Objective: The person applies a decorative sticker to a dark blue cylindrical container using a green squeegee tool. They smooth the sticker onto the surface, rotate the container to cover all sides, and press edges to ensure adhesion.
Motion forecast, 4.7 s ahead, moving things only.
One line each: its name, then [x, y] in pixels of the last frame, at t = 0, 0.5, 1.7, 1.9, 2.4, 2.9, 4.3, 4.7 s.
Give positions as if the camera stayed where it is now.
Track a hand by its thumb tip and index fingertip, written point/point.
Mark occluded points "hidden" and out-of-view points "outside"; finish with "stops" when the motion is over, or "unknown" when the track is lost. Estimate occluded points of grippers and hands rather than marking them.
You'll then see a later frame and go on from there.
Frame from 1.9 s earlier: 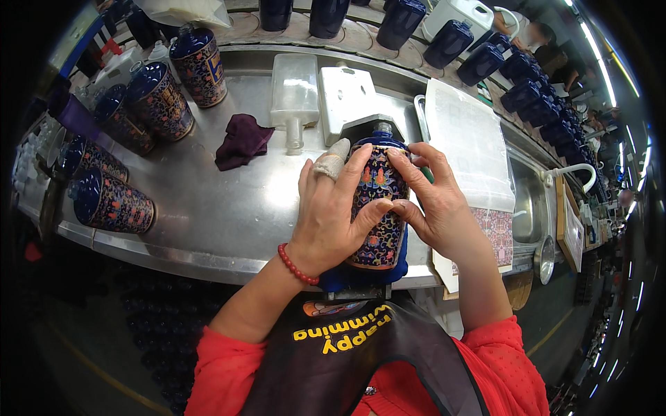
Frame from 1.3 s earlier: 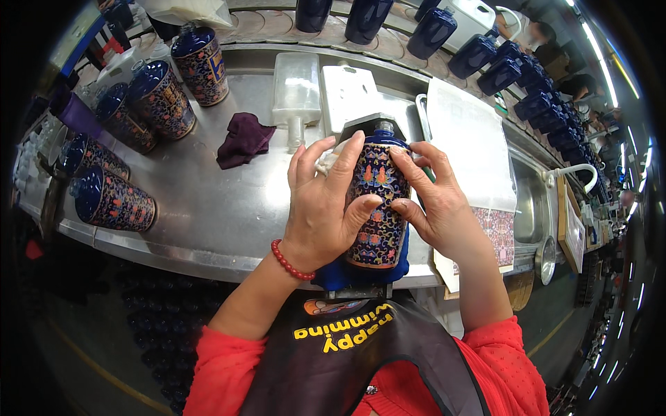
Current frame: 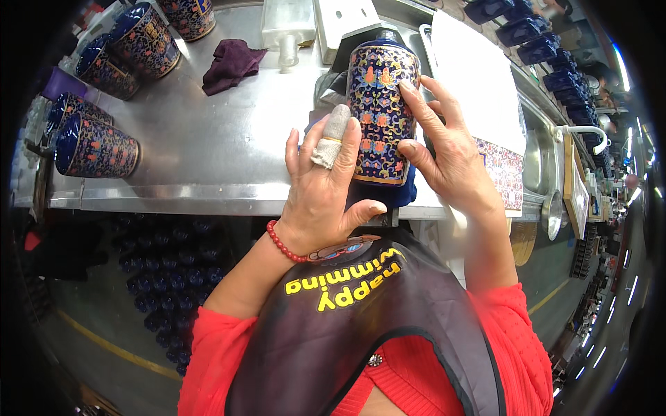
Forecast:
dark blue bottle with floral decal: [382, 110] [382, 109] [382, 110] [382, 115] [376, 106] [361, 100] [383, 107] [386, 108]
green squeegee: hidden hidden [434, 93] [398, 50] [399, 89] [398, 131] [422, 107] hidden
left hand: [387, 214]/[353, 122] [394, 215]/[352, 120] [395, 215]/[393, 161] [394, 215]/[392, 159] [376, 213]/[365, 157] [348, 212]/[324, 156] [363, 176]/[337, 105] [368, 156]/[349, 95]

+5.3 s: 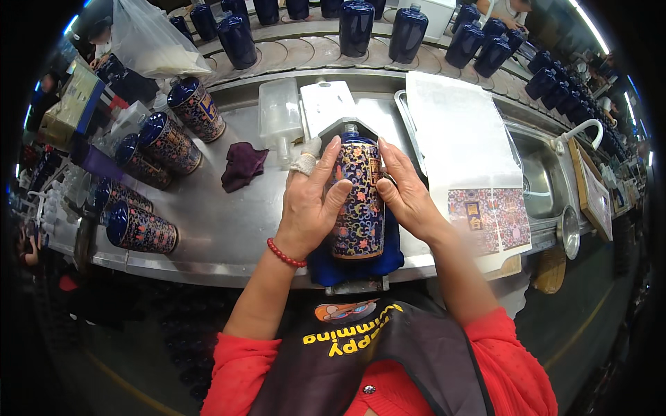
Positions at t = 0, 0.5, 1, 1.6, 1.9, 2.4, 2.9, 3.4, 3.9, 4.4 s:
green squeegee: hidden hidden [400, 163] [379, 277] [388, 250] [403, 250] [397, 241] [396, 242] [403, 182] hidden
left hand: [353, 183]/[337, 141] [354, 187]/[340, 143] [352, 183]/[339, 144] [332, 242]/[319, 187] [352, 293]/[344, 252] [352, 279]/[354, 254] [355, 281]/[348, 251] [367, 276]/[350, 236] [366, 263]/[341, 198] [358, 212]/[331, 158]
right hand: [376, 182]/[379, 140] [376, 187]/[379, 145] [393, 170]/[389, 150] [391, 278]/[381, 266] [392, 258]/[384, 245] [394, 254]/[397, 239] [391, 240]/[396, 231] [392, 240]/[398, 231] [402, 196]/[398, 161] [370, 203]/[378, 157]

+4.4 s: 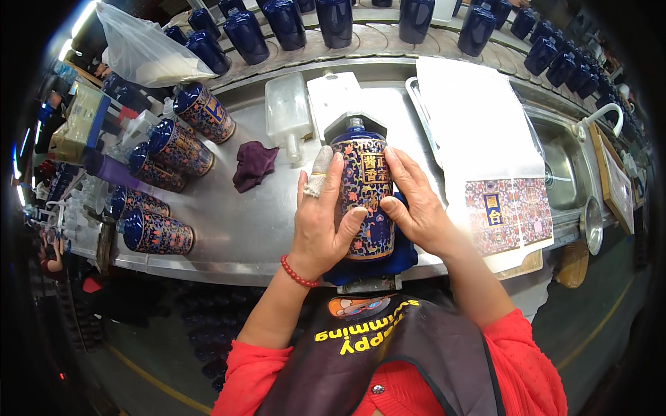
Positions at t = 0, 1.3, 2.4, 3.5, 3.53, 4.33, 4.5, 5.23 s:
green squeegee: hidden [410, 238] hidden hidden hidden hidden [357, 116] hidden
left hand: [366, 211]/[337, 155] [349, 231]/[333, 176] [355, 237]/[335, 180] [357, 187]/[339, 141] [357, 187]/[339, 141] [365, 260]/[320, 187] [380, 268]/[335, 203] [370, 256]/[364, 208]
right hand: [381, 200]/[388, 150] [391, 271]/[380, 234] [385, 222]/[388, 176] [380, 189]/[382, 140] [378, 191]/[379, 141] [360, 204]/[357, 195] [357, 136]/[357, 122] [394, 259]/[399, 213]

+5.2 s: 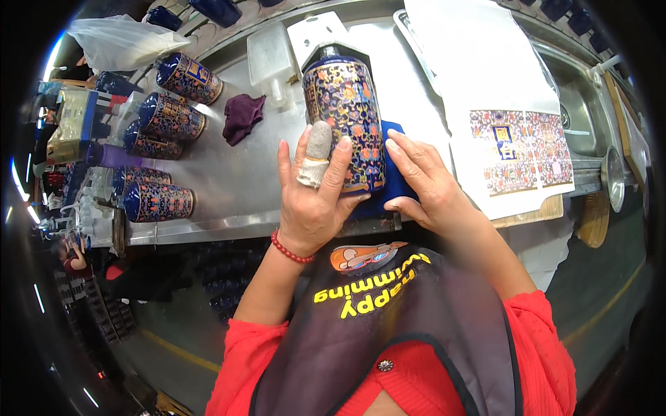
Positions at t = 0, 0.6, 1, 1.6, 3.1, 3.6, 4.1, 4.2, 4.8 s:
left hand: [365, 194]/[348, 139] [351, 208]/[339, 178] [354, 202]/[336, 179] [360, 214]/[351, 187] [360, 201]/[343, 178] [345, 189]/[339, 182] [363, 211]/[349, 174] [367, 216]/[357, 180] [357, 212]/[352, 177]
right hand: [394, 197]/[390, 143] [390, 187]/[379, 149] [401, 181]/[400, 159] [393, 178]/[389, 165] [393, 184]/[389, 172] [395, 184]/[393, 172] [405, 179]/[402, 169] [409, 177]/[405, 167] [415, 185]/[388, 159]

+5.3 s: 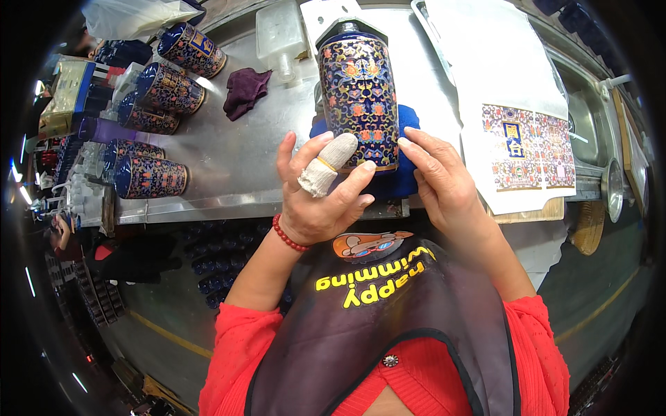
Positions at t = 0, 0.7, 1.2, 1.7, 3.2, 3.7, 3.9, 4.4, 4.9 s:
green squeegee: hidden [416, 160] [412, 172] stops
left hand: [368, 194]/[369, 167] [358, 194]/[359, 166] [361, 207]/[352, 162] [367, 156]/[355, 90] [380, 132]/[326, 50] [404, 134]/[333, 50] [407, 131]/[340, 47] [411, 138]/[344, 46] [420, 118]/[361, 26]
right hand: [424, 173]/[403, 141] [413, 182]/[389, 154] [403, 195]/[374, 168] [401, 194]/[375, 172] [401, 197]/[374, 174] stops

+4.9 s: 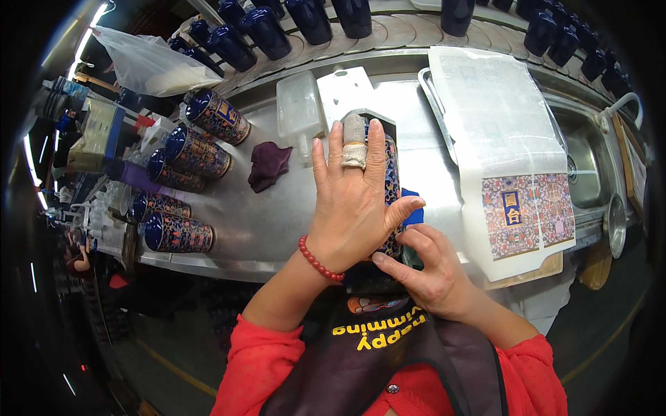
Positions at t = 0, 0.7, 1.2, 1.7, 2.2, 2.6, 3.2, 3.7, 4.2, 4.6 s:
green squeegee: [412, 256] [430, 186] [373, 234] [409, 187] [405, 214] [406, 215] [402, 222] stops
left hand: [421, 208]/[370, 124] [385, 223]/[342, 152] [365, 265]/[329, 193] [378, 256]/[334, 202] [387, 271]/[399, 251] [375, 276]/[370, 246] [367, 274]/[365, 251] [371, 274]/[351, 234] [373, 286]/[370, 248] [388, 285]/[394, 260]
right hand: [400, 274]/[378, 257] [428, 195]/[432, 174] [381, 225]/[371, 215] [390, 204]/[389, 187] [402, 201]/[403, 199] [402, 201]/[402, 199] [388, 219]/[391, 205] [398, 209]/[404, 202] stops

